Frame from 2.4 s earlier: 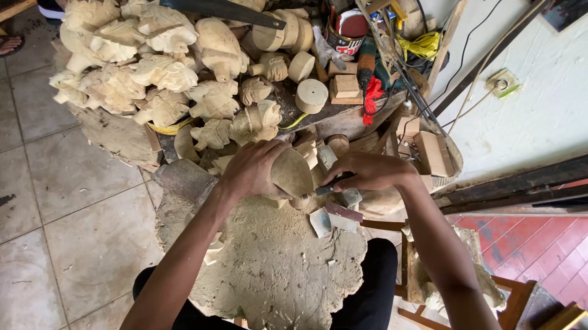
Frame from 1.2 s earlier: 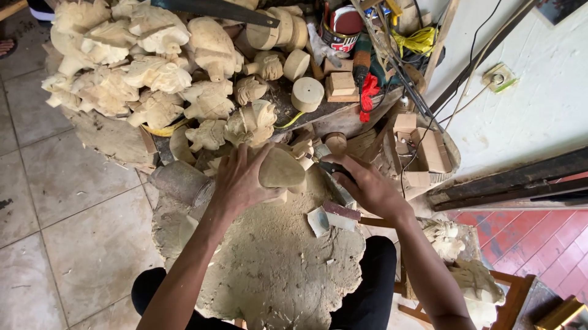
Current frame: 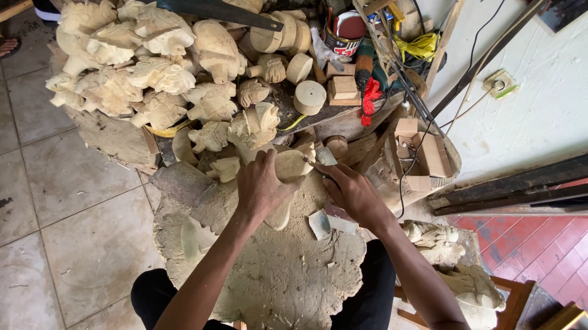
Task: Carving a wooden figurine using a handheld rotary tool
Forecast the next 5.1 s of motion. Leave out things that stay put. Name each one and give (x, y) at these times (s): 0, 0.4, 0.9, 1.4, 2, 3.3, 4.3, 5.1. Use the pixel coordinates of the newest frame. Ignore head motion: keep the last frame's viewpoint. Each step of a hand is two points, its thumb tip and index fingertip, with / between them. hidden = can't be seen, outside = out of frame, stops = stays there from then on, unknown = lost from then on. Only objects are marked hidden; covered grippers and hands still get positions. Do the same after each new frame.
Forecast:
black corded rotary tool: (327, 176) (325, 175) (320, 172) (322, 169) (316, 167) (322, 175) stops
left hand: (302, 180)/(276, 161) (302, 179)/(274, 158) (308, 180)/(276, 158) (309, 178)/(275, 157) (309, 178)/(277, 157) (304, 180)/(273, 159) (294, 184)/(272, 142) (303, 185)/(280, 136)
right hand: (326, 181)/(316, 168) (325, 179)/(317, 166) (322, 181)/(310, 164) (323, 175)/(310, 160) (316, 174)/(303, 159) (324, 183)/(310, 169) (321, 183)/(310, 164) (320, 183)/(309, 165)

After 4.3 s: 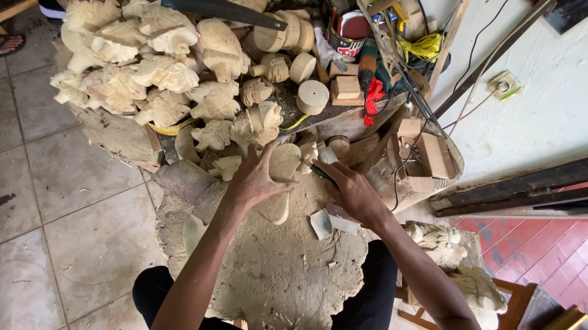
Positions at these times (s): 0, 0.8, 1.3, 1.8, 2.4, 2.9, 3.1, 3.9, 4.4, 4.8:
pale wooden figurine with a broad flat base: (281, 172) (286, 172) (280, 182) (281, 181) (284, 183) (286, 183) (288, 179) (294, 182) stops
black corded rotary tool: (323, 175) (321, 175) (320, 177) (318, 187) (324, 175) (325, 164) (331, 159) (306, 161) stops
left hand: (297, 184)/(275, 141) (307, 184)/(284, 136) (278, 154)/(284, 141) (282, 150)/(284, 143) (279, 152)/(282, 146) (270, 156)/(280, 150) (269, 157)/(281, 150) (293, 167)/(284, 146) (300, 163)/(286, 146) (301, 163)/(285, 147)
right hand: (325, 182)/(313, 163) (323, 183)/(313, 164) (325, 184)/(313, 164) (321, 194)/(311, 179) (326, 183)/(316, 171) (321, 173)/(308, 158) (326, 163)/(319, 146) (309, 168)/(297, 152) (303, 169)/(287, 150) (310, 163)/(292, 146)

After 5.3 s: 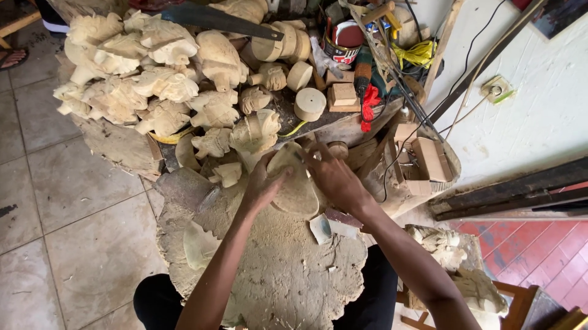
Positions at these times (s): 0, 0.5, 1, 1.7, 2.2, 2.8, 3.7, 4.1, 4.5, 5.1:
pale wooden figurine with a broad flat base: (294, 185) (293, 186) (290, 183) (288, 181) stops
black corded rotary tool: (308, 162) (307, 163) (308, 159) (304, 172) (300, 179) (301, 180) (311, 166) (311, 170) (309, 177) (305, 167)
left hand: (297, 171)/(283, 156) (298, 173)/(284, 156) (291, 172)/(278, 154) (265, 161)/(270, 162) (261, 153)/(268, 156) (265, 156)/(273, 152) (270, 153)/(280, 140) (268, 155)/(287, 143) (276, 152)/(287, 147) (275, 151)/(291, 146)
right hand: (306, 170)/(294, 156) (305, 170)/(289, 154) (305, 165)/(298, 151) (305, 177)/(291, 163) (301, 183)/(284, 170) (303, 186)/(285, 174) (307, 171)/(299, 162) (309, 176)/(297, 169) (309, 181)/(295, 177) (297, 175)/(288, 171)

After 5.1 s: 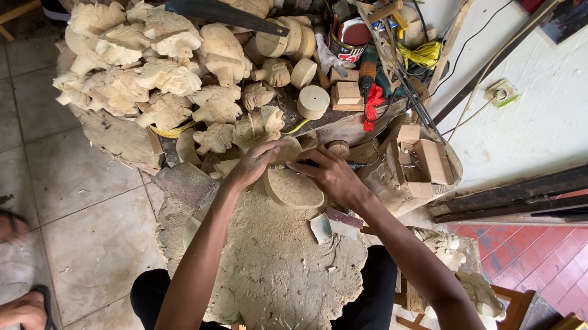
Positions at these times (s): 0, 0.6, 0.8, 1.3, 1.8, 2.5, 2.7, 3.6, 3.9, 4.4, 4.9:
black corded rotary tool: (309, 165) (309, 169) (309, 169) (309, 172) (308, 177) (310, 185) (314, 184) (305, 188) (300, 166) (302, 163) (303, 170)
left hand: (279, 148)/(296, 142) (289, 154)/(305, 148) (285, 152)/(298, 146) (283, 151)/(297, 146) (282, 160)/(301, 151) (281, 152)/(287, 138) (284, 154)/(287, 137) (285, 204)/(274, 140) (290, 203)/(275, 136) (292, 204)/(281, 143) (291, 205)/(279, 144)
right hand: (301, 172)/(292, 168) (307, 179)/(292, 174) (308, 180)/(292, 175) (309, 183)/(293, 178) (306, 186)/(286, 180) (315, 191)/(300, 181) (311, 192)/(298, 179) (306, 196)/(293, 182) (303, 172)/(288, 161) (302, 172)/(288, 167) (305, 178)/(291, 175)

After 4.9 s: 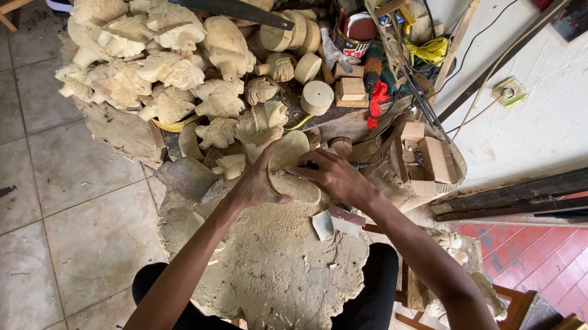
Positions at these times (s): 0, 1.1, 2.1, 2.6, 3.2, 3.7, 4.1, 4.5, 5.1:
black corded rotary tool: (307, 168) (308, 169) (308, 173) (306, 171) (308, 180) (310, 182) (318, 175) (321, 167) (327, 172)
right hand: (309, 175)/(294, 172) (310, 176)/(293, 173) (311, 184)/(293, 179) (311, 180)/(292, 174) (314, 181)/(294, 177) (316, 187)/(299, 180) (320, 180)/(305, 173) (327, 175)/(312, 165) (330, 175)/(315, 164)

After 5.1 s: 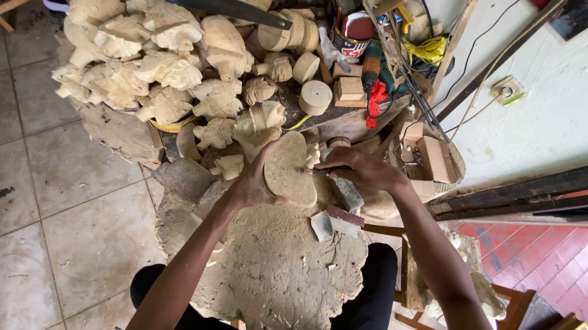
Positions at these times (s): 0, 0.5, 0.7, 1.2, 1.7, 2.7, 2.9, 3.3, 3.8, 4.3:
black corded rotary tool: (325, 171) (322, 162) (317, 165) (312, 155) (317, 159) (311, 174) (307, 172) (305, 167) (302, 174) (307, 173)
right hand: (328, 175)/(313, 164) (324, 170)/(311, 160) (321, 171)/(310, 160) (310, 163)/(300, 152) (318, 166)/(305, 154) (315, 180)/(299, 171) (313, 176)/(296, 168) (304, 175)/(291, 166) (302, 178)/(286, 172) (310, 179)/(296, 172)

